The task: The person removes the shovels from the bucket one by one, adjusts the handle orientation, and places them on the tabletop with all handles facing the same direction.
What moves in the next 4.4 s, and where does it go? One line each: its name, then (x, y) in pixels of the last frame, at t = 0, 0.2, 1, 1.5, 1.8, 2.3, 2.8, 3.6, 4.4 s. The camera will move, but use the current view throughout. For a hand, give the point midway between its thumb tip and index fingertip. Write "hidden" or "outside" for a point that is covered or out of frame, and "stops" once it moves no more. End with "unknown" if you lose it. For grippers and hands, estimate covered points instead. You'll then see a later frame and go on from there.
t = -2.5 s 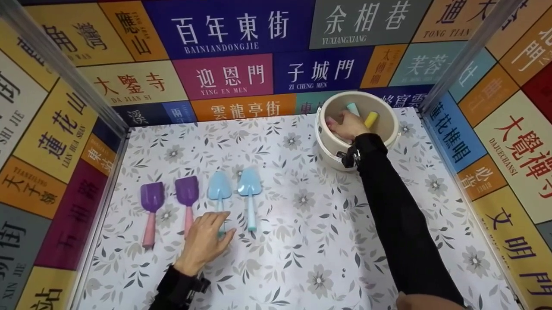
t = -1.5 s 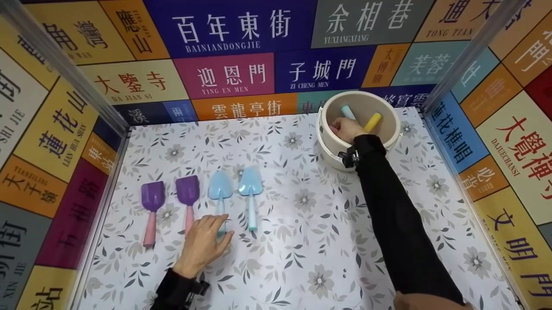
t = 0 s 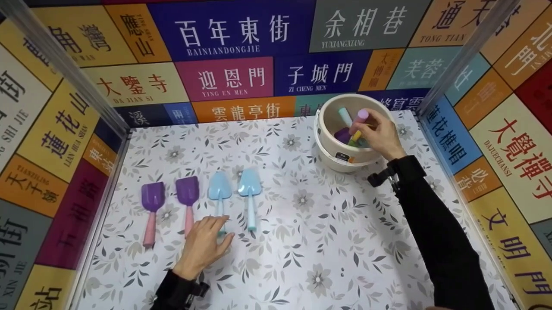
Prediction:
purple shovel with pink handle: (353, 128) (361, 129) (378, 131) (345, 153) (321, 169) (302, 178) (299, 181) (289, 182) (290, 191)
left hand: (236, 221) (237, 221) (239, 212) (257, 188) (269, 178) (278, 178) (280, 181) (262, 173) (267, 178)
right hand: (360, 117) (371, 119) (398, 125) (368, 143) (345, 157) (328, 166) (327, 168) (327, 185) (318, 200)

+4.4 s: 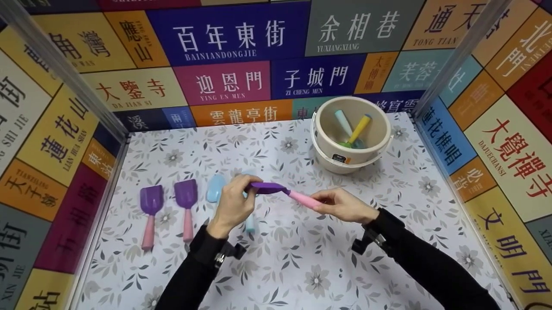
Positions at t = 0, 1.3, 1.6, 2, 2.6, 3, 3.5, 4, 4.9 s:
purple shovel with pink handle: (287, 192) (273, 174) (270, 179) (268, 180) (268, 179) (267, 174) (265, 173) (266, 178) (270, 189)
left hand: (264, 179) (280, 178) (284, 180) (284, 182) (285, 180) (281, 177) (277, 180) (277, 185) (281, 195)
right hand: (315, 201) (295, 189) (291, 193) (289, 195) (291, 194) (313, 189) (339, 196) (349, 200) (354, 205)

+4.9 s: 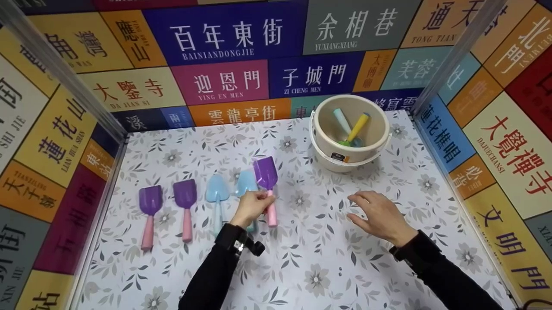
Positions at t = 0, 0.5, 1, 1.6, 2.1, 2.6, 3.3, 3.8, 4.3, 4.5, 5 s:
left hand: (280, 194) (282, 201) (283, 200) (284, 198) (283, 198) (283, 200) (274, 189) (252, 192) (241, 210) (237, 212) (231, 216)
right hand: (353, 203) (354, 206) (354, 207) (356, 208) (356, 208) (357, 208) (358, 208) (358, 205) (361, 197) (363, 189) (370, 144)

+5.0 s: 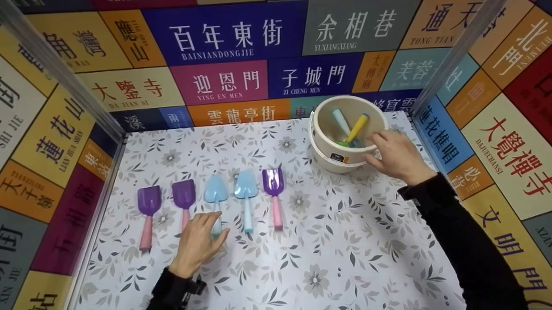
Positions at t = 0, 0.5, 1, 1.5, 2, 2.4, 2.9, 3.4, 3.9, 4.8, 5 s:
green shovel with yellow handle: (354, 131) (354, 131) (354, 131) (354, 131) (348, 130) (349, 132) (348, 134) (347, 136) (359, 131) (354, 148) (341, 156)
left hand: (230, 216) (228, 218) (228, 219) (228, 220) (229, 221) (231, 221) (230, 222) (229, 223) (228, 223) (233, 206) (241, 197)
right hand: (370, 145) (360, 126) (353, 128) (353, 134) (353, 135) (359, 137) (360, 138) (365, 133) (383, 132) (377, 151) (362, 157)

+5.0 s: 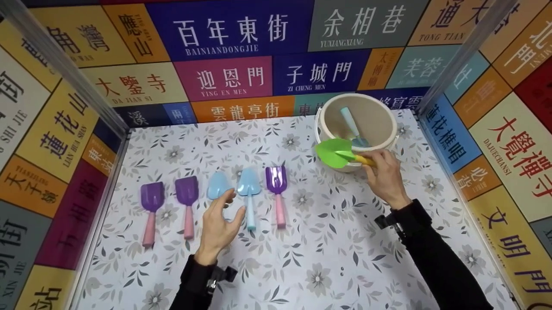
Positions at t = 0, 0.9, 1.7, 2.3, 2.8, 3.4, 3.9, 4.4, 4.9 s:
green shovel with yellow handle: (348, 156) (300, 187) (300, 196) (300, 199) (302, 198) (312, 195) (320, 190) (321, 179) (315, 178)
left hand: (245, 195) (285, 178) (289, 181) (292, 183) (296, 183) (277, 194) (252, 209) (235, 215) (234, 219)
right hand: (367, 156) (321, 184) (314, 197) (311, 201) (314, 200) (324, 198) (330, 195) (330, 185) (322, 185)

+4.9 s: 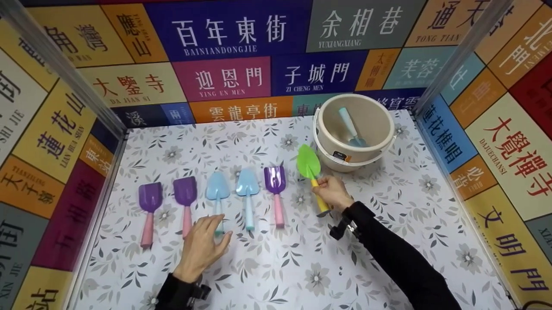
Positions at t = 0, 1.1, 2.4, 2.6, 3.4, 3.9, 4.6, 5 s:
green shovel with yellow handle: (313, 178) (313, 193) stops
left hand: (232, 219) (232, 221) (233, 222) (237, 222) (248, 223) (249, 225) (251, 228) (252, 229)
right hand: (320, 185) (317, 200) (337, 186) (348, 174) (365, 109) (357, 96) (351, 104) (349, 109)

